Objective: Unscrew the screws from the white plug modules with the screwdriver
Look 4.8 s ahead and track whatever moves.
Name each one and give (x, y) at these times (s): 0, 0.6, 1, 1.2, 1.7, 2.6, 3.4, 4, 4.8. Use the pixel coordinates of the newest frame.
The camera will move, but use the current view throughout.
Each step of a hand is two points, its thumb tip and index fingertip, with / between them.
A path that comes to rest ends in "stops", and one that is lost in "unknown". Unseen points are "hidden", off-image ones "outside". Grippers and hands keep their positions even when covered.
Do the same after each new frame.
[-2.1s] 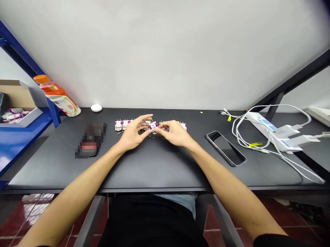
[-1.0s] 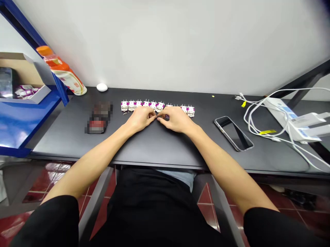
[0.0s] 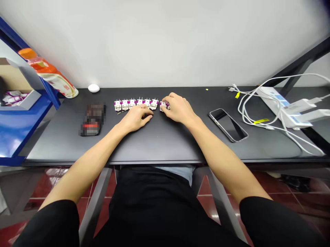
small purple-handled screwdriver: hidden hidden (167, 95) (166, 100) (162, 104) (162, 112) stops
white and purple plug module: (164, 106) (158, 121) (158, 121) (159, 123) stops
left hand: (151, 116)/(153, 116) (143, 113)/(150, 106) (151, 123)/(161, 117) (154, 125)/(158, 120) (156, 126)/(157, 120) (157, 126)/(157, 121) stops
right hand: (162, 106)/(161, 103) (156, 115)/(152, 112) (161, 99)/(160, 95) (159, 100)/(160, 100) (156, 102)/(160, 104) (156, 104)/(160, 109) (159, 104)/(157, 103) (160, 105)/(155, 105) (160, 106)/(157, 103)

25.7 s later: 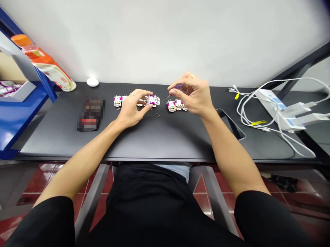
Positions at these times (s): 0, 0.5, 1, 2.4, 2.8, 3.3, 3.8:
small purple-handled screwdriver: (173, 91) (170, 107) (168, 105) (178, 102) (176, 106) (172, 94) (174, 98)
white and purple plug module: (152, 101) (159, 110) (163, 104) hidden hidden hidden hidden
white and purple plug module: (171, 106) hidden hidden (171, 106) (169, 111) (162, 123) (155, 119)
left hand: (153, 105)/(153, 95) (159, 110)/(160, 98) (156, 121)/(155, 112) (157, 109)/(160, 109) (154, 115)/(157, 110) (155, 122)/(170, 120) (157, 124)/(157, 118)
right hand: (167, 91)/(168, 91) (158, 121)/(154, 107) (160, 111)/(161, 102) (170, 109)/(169, 103) (169, 117)/(171, 114) (166, 99)/(166, 100) (165, 99)/(171, 100)

